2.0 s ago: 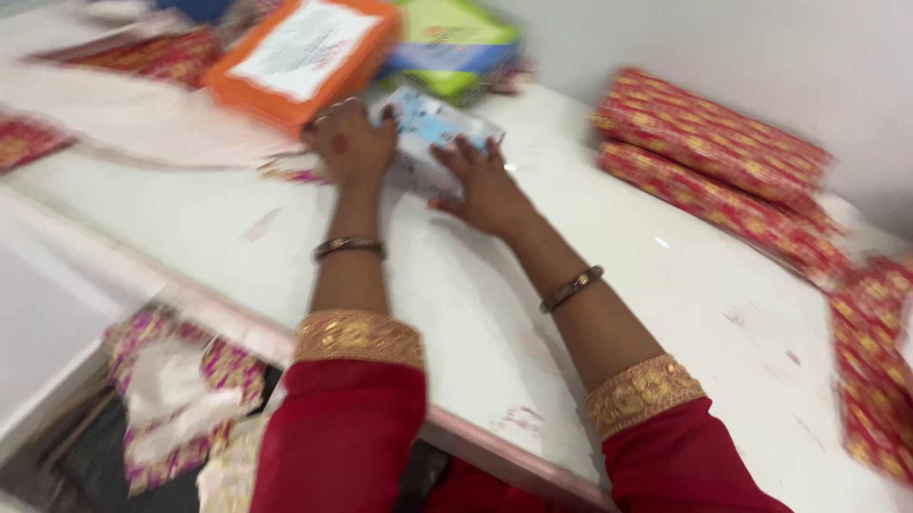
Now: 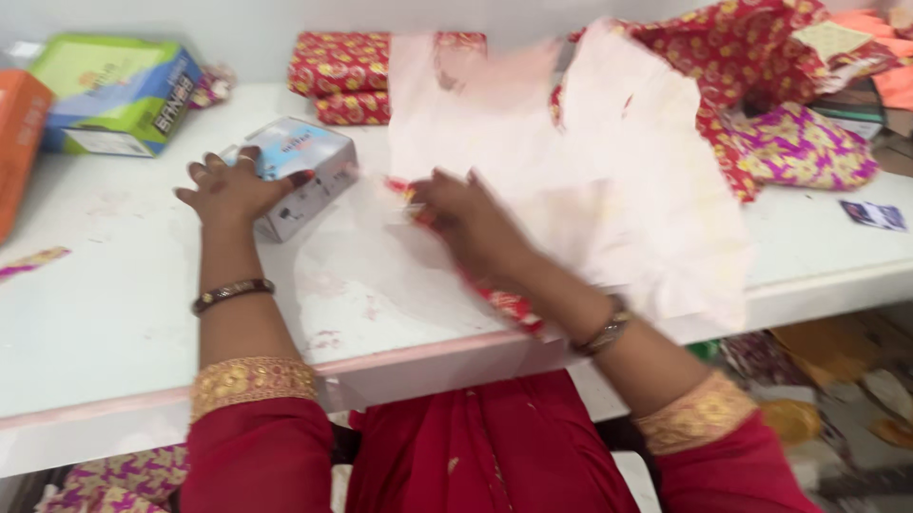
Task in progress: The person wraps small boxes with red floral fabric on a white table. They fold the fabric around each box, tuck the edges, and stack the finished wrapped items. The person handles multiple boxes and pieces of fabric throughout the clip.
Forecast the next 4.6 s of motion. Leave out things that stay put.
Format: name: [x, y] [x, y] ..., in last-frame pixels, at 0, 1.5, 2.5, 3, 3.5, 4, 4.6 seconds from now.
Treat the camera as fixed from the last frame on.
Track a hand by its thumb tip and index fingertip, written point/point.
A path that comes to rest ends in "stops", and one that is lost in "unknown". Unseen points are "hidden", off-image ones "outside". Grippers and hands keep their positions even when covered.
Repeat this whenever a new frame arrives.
silver and blue Deepak box: [297, 171] [208, 183] hidden hidden [277, 205] [514, 178] [509, 223]
red floral wrapping sheet with white backing: [578, 185] [514, 228] [514, 228] [502, 238] [493, 246] [543, 267] [543, 267]
torn red floral wrapping scrap: hidden [280, 264] [227, 464] outside hidden hidden hidden
left hand: [308, 176]/[252, 151] [312, 176]/[318, 129] unknown
right hand: [430, 222]/[422, 206] [429, 184]/[408, 151] unknown

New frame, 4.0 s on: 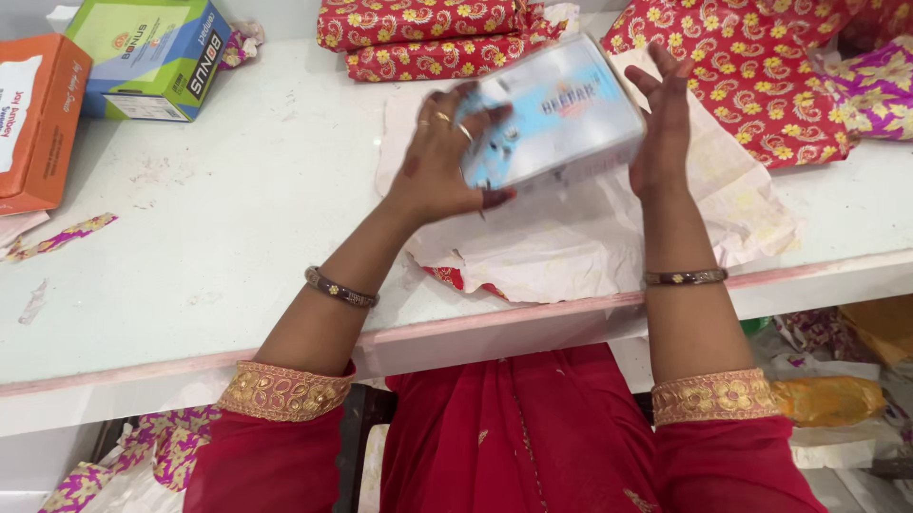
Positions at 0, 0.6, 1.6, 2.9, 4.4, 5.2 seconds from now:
silver and blue Deepak box: [553, 117] [545, 170] [565, 164] [558, 166] [558, 166] [545, 151]
red floral wrapping sheet with white backing: [585, 214] [585, 214] [559, 229] [553, 247] [563, 188] [560, 195]
left hand: [506, 200]/[497, 110] [465, 211]/[468, 167] [480, 229]/[485, 162] [465, 225]/[471, 212] [497, 205]/[505, 159] [540, 245]/[551, 196]
right hand: [681, 69]/[654, 45] [609, 128]/[618, 111] [619, 199]/[638, 136] [650, 260]/[658, 163] [590, 170]/[591, 164] [573, 166]/[577, 128]

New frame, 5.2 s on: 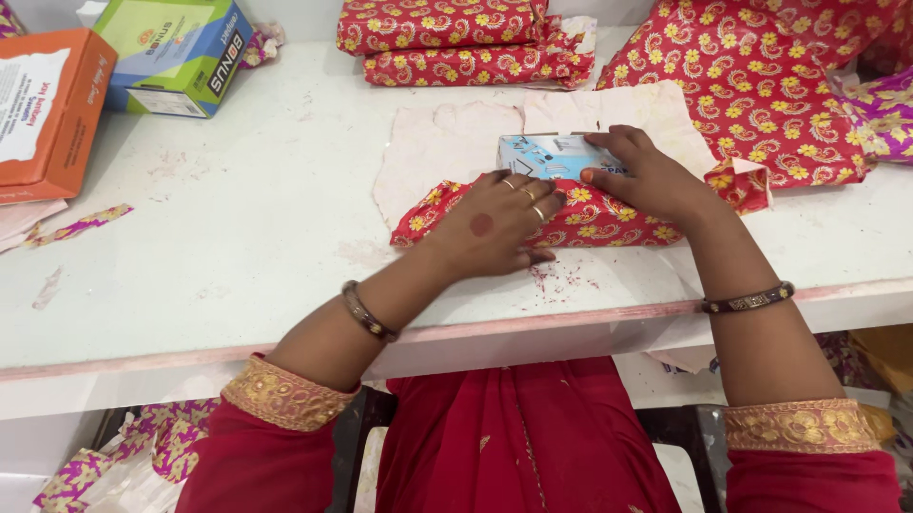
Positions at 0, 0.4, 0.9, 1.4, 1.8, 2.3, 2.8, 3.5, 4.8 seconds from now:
silver and blue Deepak box: [556, 162] [561, 166] [553, 204] [547, 191] [546, 191] [542, 192] [553, 199] [548, 193] [560, 205]
red floral wrapping sheet with white backing: [571, 207] [584, 210] [561, 251] [554, 258] [557, 259] [555, 245] [551, 233] [537, 236] [531, 233]
left hand: [547, 255]/[560, 207] [547, 240]/[583, 209] [554, 280]/[585, 219] [557, 253]/[591, 222] [553, 254]/[590, 220] [554, 254]/[591, 216] [563, 259]/[538, 93] [550, 249]/[520, 98] [551, 239]/[514, 189]
right hand: [583, 179]/[589, 142] [577, 185]/[590, 148] [609, 184]/[591, 165] [551, 138]/[561, 111] [546, 137]/[563, 124] [540, 106]/[555, 100] [520, 112]/[526, 87] [575, 204]/[561, 142] [582, 166]/[532, 128]

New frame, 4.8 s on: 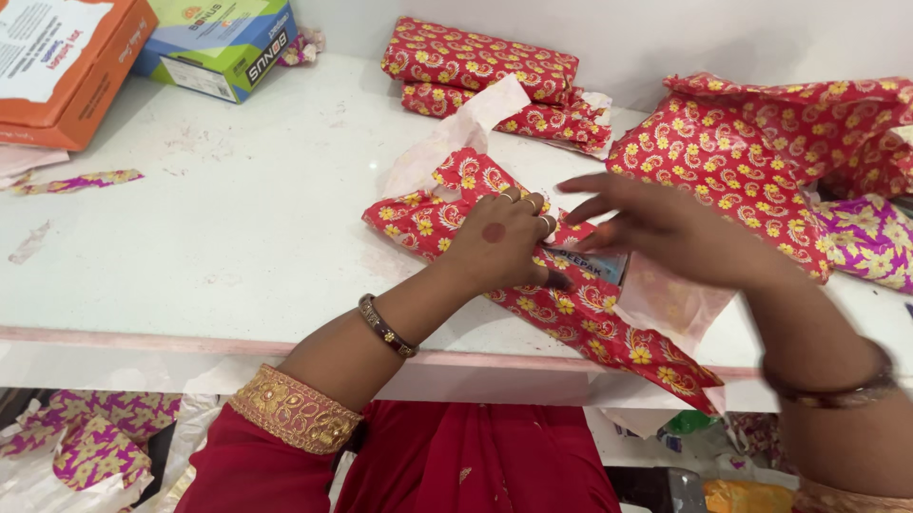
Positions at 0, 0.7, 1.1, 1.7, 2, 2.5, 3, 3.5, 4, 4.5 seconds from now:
silver and blue Deepak box: [585, 265] [581, 279] [563, 261] [545, 252] [536, 247] [522, 240] [544, 262] [540, 258] [535, 260] [539, 240]
red floral wrapping sheet with white backing: [549, 285] [544, 275] [533, 275] [530, 283] [527, 284] [524, 276] [520, 288] [589, 297] [578, 319] [544, 315]
left hand: [568, 294]/[539, 242] [565, 303]/[544, 251] [552, 283]/[553, 233] [557, 274]/[529, 249] [552, 276]/[546, 238] [494, 237]/[518, 199] [519, 228]/[544, 181] [493, 230]/[493, 197] [432, 222]/[441, 172] [370, 203]/[380, 179]
right hand: [613, 235]/[575, 193] [655, 294]/[625, 286] [660, 336]/[628, 313] [618, 321]/[591, 289] [615, 327]/[581, 290] [592, 261]/[571, 230] [569, 226]/[565, 211] [650, 177]/[626, 177] [612, 195]/[598, 195] [597, 200]/[591, 197]

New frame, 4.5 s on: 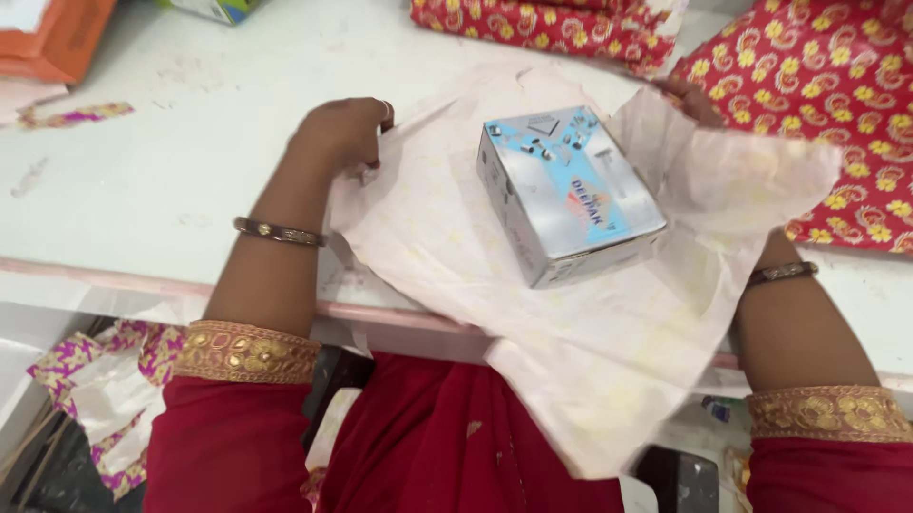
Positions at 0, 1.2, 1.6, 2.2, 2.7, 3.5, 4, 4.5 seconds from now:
silver and blue Deepak box: [568, 192] [512, 165] [493, 161] [484, 166] [486, 166] [481, 169] [483, 166] [513, 161]
red floral wrapping sheet with white backing: [571, 278] [538, 255] [537, 249] [544, 251] [534, 253] stops
left hand: [372, 156]/[384, 127] [494, 218]/[458, 162] [487, 213]/[438, 165] [445, 215]/[435, 150] [447, 214]/[433, 152] [332, 149]/[356, 129] [416, 167]/[370, 159] [445, 173]/[377, 171]
right hand: [649, 139]/[642, 136] [612, 203]/[608, 164] [619, 204]/[621, 159] [634, 162]/[639, 147] [633, 182]/[636, 142] [621, 179]/[622, 150] stops

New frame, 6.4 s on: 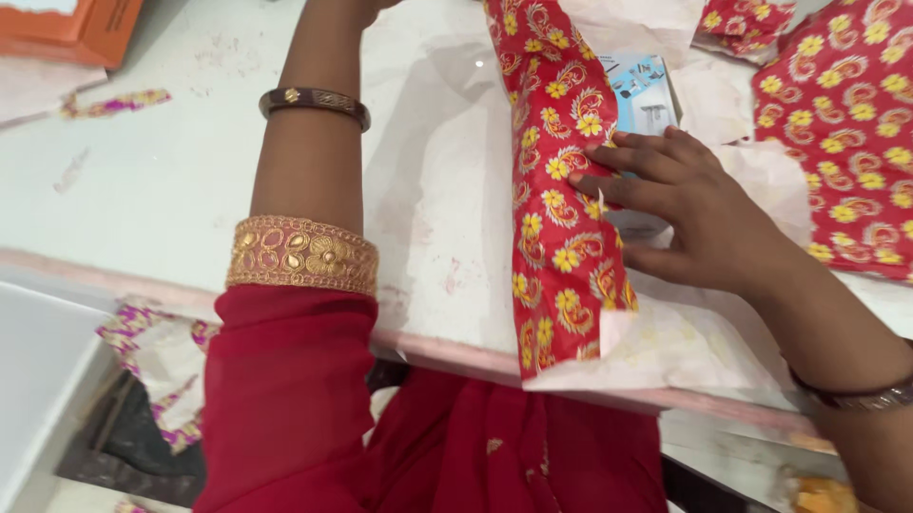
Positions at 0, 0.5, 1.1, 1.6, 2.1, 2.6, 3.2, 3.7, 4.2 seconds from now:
silver and blue Deepak box: [638, 114] [638, 114] [638, 114] [650, 116] [642, 141] [612, 146] [611, 151] [609, 147] [609, 177]
red floral wrapping sheet with white backing: [585, 207] [583, 218] [609, 238] [610, 240] [609, 244] [616, 261] [609, 256] [617, 254] [607, 268]
right hand: [612, 251]/[578, 183] [610, 251]/[574, 187] [623, 202]/[607, 183] [648, 208]/[643, 192] [688, 148]/[671, 121] [733, 127]/[715, 96] [705, 132]/[731, 117] [717, 107]/[719, 69] [657, 138]/[626, 105]

